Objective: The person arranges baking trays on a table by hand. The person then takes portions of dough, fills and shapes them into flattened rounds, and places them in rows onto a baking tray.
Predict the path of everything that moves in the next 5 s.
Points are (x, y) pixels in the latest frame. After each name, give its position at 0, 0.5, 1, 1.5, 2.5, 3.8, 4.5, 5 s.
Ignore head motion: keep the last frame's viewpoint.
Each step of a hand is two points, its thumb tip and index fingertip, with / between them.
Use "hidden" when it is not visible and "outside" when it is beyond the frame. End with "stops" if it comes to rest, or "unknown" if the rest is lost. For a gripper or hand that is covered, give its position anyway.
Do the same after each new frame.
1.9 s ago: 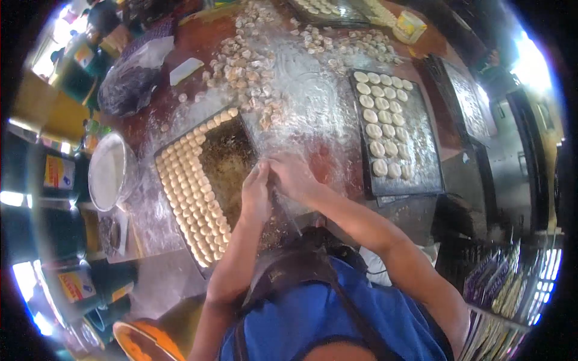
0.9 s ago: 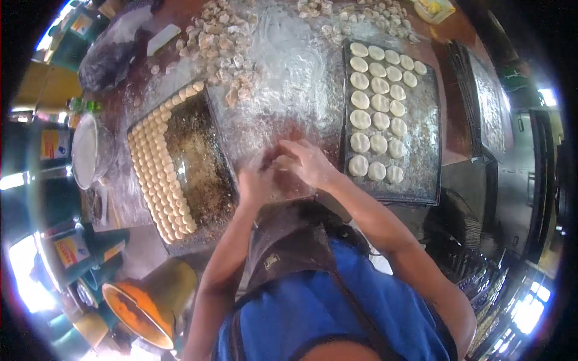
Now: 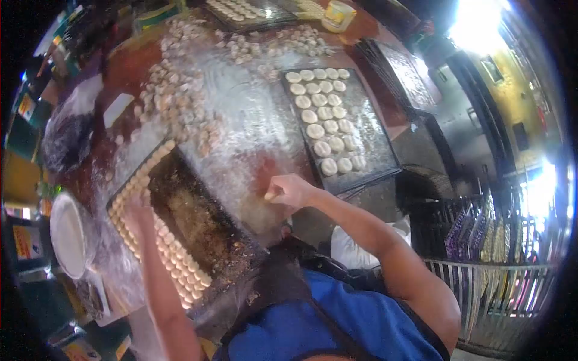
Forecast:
pale dough round: (271, 194) (345, 97) stops
pale dough round: hidden hidden (219, 112) (249, 198) (262, 185) (346, 108) (352, 110) (352, 110)
pale dough round: hidden hidden hidden hidden hidden hidden (223, 198) (267, 189)
tan filling ball: (143, 194) (215, 172) (283, 195) hidden hidden hidden hidden hidden
left hand: (143, 196)/(137, 189) (220, 169)/(211, 169) (277, 191)/(278, 192) (250, 208)/(251, 194) (260, 196)/(259, 182) (217, 206)/(213, 204) (220, 197)/(227, 192) (254, 203)/(257, 190)
right hand: (274, 198)/(275, 185) (337, 103)/(341, 101) (225, 121)/(222, 118) (250, 200)/(251, 189) (264, 189)/(257, 179) (329, 107)/(334, 106) (236, 197)/(226, 187) (268, 189)/(262, 182)

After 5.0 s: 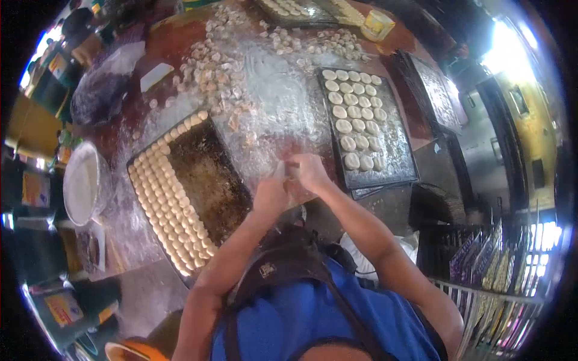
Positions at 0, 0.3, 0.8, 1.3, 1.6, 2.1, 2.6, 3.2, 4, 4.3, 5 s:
pale dough round: (290, 171) (294, 168) (287, 167) (300, 184) (390, 126) (385, 128) stops
pale dough round: hidden hidden hidden hidden hidden (280, 126) (233, 179) (287, 173) (288, 170) (324, 160) (390, 141)
tan filling ball: hidden hidden hidden (164, 149) (196, 122) (267, 171) hidden hidden hidden hidden hidden
left hand: (276, 181)/(280, 169) (284, 168)/(287, 160) (271, 174)/(270, 162) (161, 150)/(157, 145) (196, 117)/(189, 119) (275, 172)/(269, 170) (231, 180)/(236, 176) (276, 183)/(279, 165) (284, 184)/(286, 167) (222, 162)/(218, 151) (162, 138)/(152, 142)
right hand: (291, 170)/(286, 163) (294, 167)/(291, 158) (276, 162)/(275, 151) (301, 177)/(302, 166) (386, 126)/(391, 120) (290, 128)/(286, 119) (241, 178)/(236, 169) (288, 174)/(284, 166) (294, 168)/(285, 162) (265, 160)/(271, 143) (386, 148)/(390, 141)

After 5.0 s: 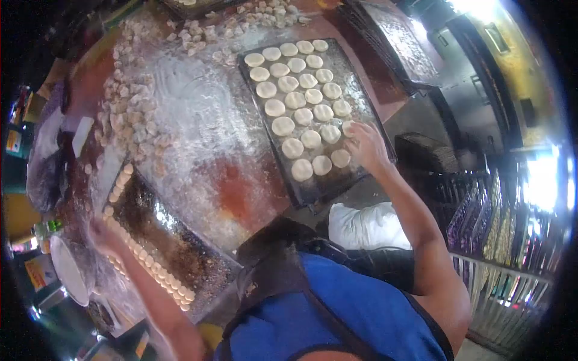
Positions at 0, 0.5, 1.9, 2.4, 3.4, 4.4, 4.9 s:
pale dough round: hidden (175, 142) (236, 201) hidden hidden (358, 153) (358, 153)
pale dough round: hidden hidden hidden hidden hidden (204, 225) (230, 194)
tan filling ball: (99, 222) (216, 216) hidden hidden hidden hidden hidden
left hand: (103, 213)/(99, 215) (219, 219)/(220, 213) (224, 210)/(222, 198) (181, 219)/(178, 209) (171, 221)/(170, 214) (206, 225)/(207, 212) (223, 200)/(218, 188)
right hand: (345, 140)/(349, 128) (185, 148)/(177, 135) (239, 202)/(229, 192) (197, 206)/(195, 184) (311, 119)/(317, 108) (217, 231)/(207, 220) (233, 194)/(225, 189)

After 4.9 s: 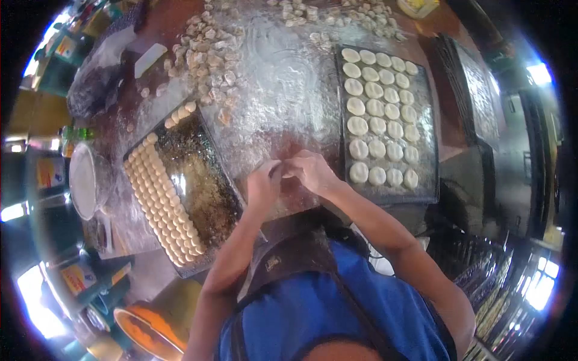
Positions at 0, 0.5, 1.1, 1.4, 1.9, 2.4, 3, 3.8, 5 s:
pale dough round: (286, 169) (276, 166) (292, 184) (432, 76) (416, 84) stops
pale dough round: hidden hidden hidden hidden hidden hidden (270, 120) (241, 203) hidden
tan filling ball: (170, 123) (170, 123) (170, 124) (170, 124) (207, 176) (194, 225) (240, 187) hidden hidden
bunch of floured dough pieces: (217, 60) (217, 60) (217, 60) (217, 60) (217, 60) (201, 59) (256, 114) stops
left hand: (277, 172)/(277, 158) (273, 179)/(274, 163) (174, 129)/(166, 116) (170, 126)/(163, 120) (203, 175)/(203, 166) (195, 225)/(196, 216) (243, 187)/(243, 179) (250, 193)/(256, 176) (202, 149)/(197, 134)
right hand: (290, 170)/(283, 162) (280, 170)/(277, 156) (291, 188)/(294, 175) (428, 79)/(432, 76) (309, 60)/(309, 54) (186, 68)/(195, 47) (283, 130)/(274, 122) (255, 209)/(248, 199) (248, 171)/(255, 145)

